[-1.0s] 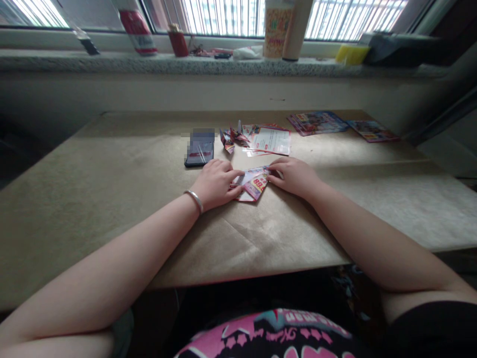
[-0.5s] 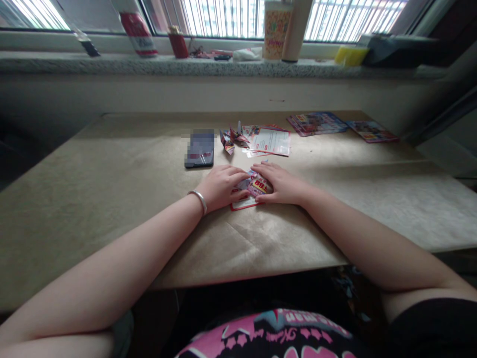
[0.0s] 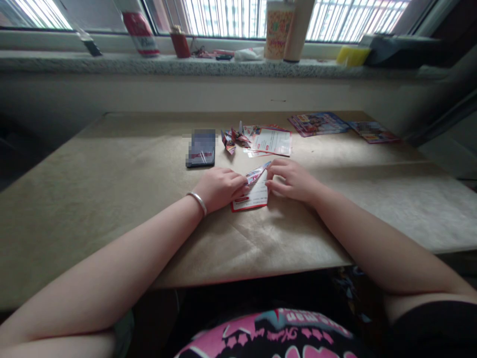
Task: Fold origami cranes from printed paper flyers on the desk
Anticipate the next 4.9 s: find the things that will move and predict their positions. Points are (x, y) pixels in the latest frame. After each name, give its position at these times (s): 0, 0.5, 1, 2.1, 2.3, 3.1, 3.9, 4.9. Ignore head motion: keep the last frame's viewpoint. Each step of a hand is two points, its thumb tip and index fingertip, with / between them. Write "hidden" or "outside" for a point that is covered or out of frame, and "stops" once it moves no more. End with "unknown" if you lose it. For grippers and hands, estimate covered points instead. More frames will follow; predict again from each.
left hand: (249, 189)/(244, 185) (237, 175)/(238, 175) (231, 174)/(232, 176) (248, 192)/(255, 177) (247, 192)/(252, 174) (237, 181)/(237, 164) (231, 176)/(234, 164) (226, 175)/(230, 180)
right hand: (264, 184)/(269, 185) (270, 184)/(267, 180) (273, 183)/(263, 178) (260, 182)/(255, 164) (263, 177)/(258, 162) (267, 180)/(262, 163) (272, 179)/(279, 178) (286, 176)/(274, 180)

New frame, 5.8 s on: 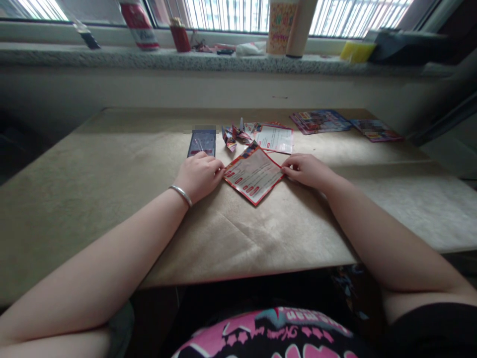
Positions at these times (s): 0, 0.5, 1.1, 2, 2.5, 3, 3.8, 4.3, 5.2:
red-bordered printed paper flyer: (253, 174) (254, 172) (251, 169) (250, 166) stops
left hand: (225, 170)/(221, 173) (242, 191)/(246, 179) (244, 197)/(249, 183) (241, 179)/(240, 177) (239, 176)/(236, 177) (240, 176)/(239, 175) (241, 182)/(244, 181) (241, 182)/(244, 180) (246, 185)/(250, 176)
right hand: (283, 170)/(282, 174) (279, 171)/(278, 169) (273, 177)/(272, 178) (265, 184)/(264, 182) (264, 181)/(257, 180) (262, 180)/(255, 180) (263, 179)/(256, 180) (263, 179)/(257, 181) (266, 181)/(261, 182)

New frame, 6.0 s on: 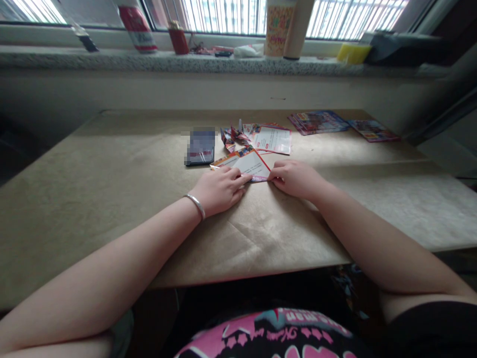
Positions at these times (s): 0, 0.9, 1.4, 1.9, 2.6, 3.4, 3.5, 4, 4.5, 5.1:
left hand: (246, 189)/(251, 177) (246, 191)/(253, 177) (246, 191)/(252, 178) (246, 191)/(253, 178) (246, 193)/(255, 180) (234, 188)/(243, 187) (230, 187)/(242, 188) (222, 186)/(229, 191) (221, 184)/(222, 187) (237, 181)/(233, 185)
right hand: (273, 179)/(270, 183) (284, 180)/(276, 183) (284, 177)/(280, 180) (266, 182)/(259, 183) (262, 183)/(260, 185) stops

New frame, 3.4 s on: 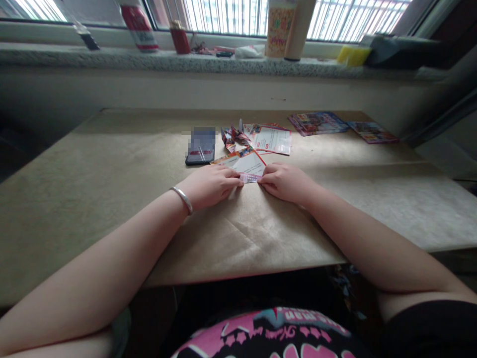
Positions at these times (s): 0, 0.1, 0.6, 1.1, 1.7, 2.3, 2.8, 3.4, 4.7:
left hand: (233, 187)/(243, 186) (230, 186)/(241, 187) (222, 185)/(229, 191) (221, 183)/(222, 187) (237, 180)/(233, 184) (244, 180)/(241, 182) (243, 177)/(238, 180) (239, 173)/(234, 176) (248, 181)/(243, 183)
right hand: (262, 184)/(259, 186) (262, 184)/(259, 186) (263, 184)/(259, 186) (263, 184)/(259, 186) (260, 182)/(259, 184) (258, 182)/(257, 183) (264, 180)/(264, 182) (277, 175)/(276, 176) (254, 180)/(255, 183)

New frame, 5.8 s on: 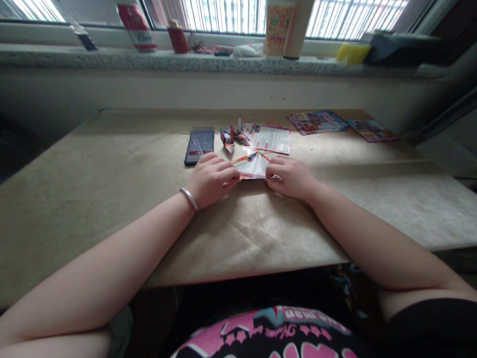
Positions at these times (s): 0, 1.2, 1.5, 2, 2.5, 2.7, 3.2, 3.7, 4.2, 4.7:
red-bordered printed paper flyer: (251, 166) (252, 168) (252, 169) (252, 175) (252, 178) (252, 180) (247, 177) (249, 173) (255, 172) (255, 173)
left hand: (239, 178)/(236, 179) (240, 184)/(244, 181) (239, 182)/(244, 182) (233, 179)/(233, 181) (239, 181)/(240, 178) (240, 183)/(242, 184) (239, 185)/(242, 173) (240, 184)/(243, 177) (243, 191)/(250, 180) (244, 193)/(253, 187)
right hand: (269, 179)/(269, 181) (266, 186)/(264, 186) (267, 177)/(264, 179) (274, 169)/(268, 170) (274, 169)/(269, 172) (276, 169)/(267, 169) (269, 182)/(265, 184) (266, 185)/(269, 187) (270, 187)/(272, 190) (267, 185)/(265, 188)

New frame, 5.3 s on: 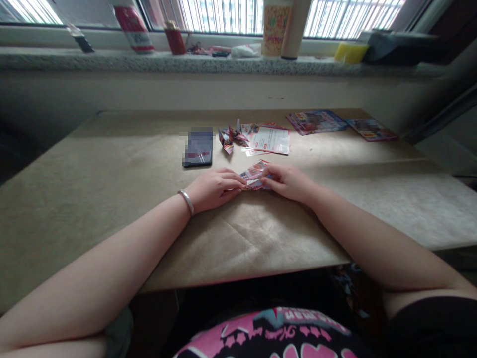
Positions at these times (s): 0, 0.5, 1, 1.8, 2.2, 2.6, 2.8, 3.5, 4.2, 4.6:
left hand: (241, 190)/(247, 192) (241, 186)/(243, 188) (240, 188)/(249, 185) (237, 183)/(247, 182) (239, 184)/(246, 183) (239, 183)/(246, 183) (240, 184)/(248, 183) (236, 185)/(242, 186) (238, 182)/(245, 177) (239, 185)/(248, 178)
right hand: (262, 180)/(262, 182) (260, 176)/(261, 178) (260, 174)/(266, 176) (267, 172)/(273, 175) (265, 171)/(272, 173) (264, 166)/(266, 164) (254, 179)/(254, 177) (254, 177)/(256, 178) (263, 171)/(266, 171) (250, 172)/(256, 173)

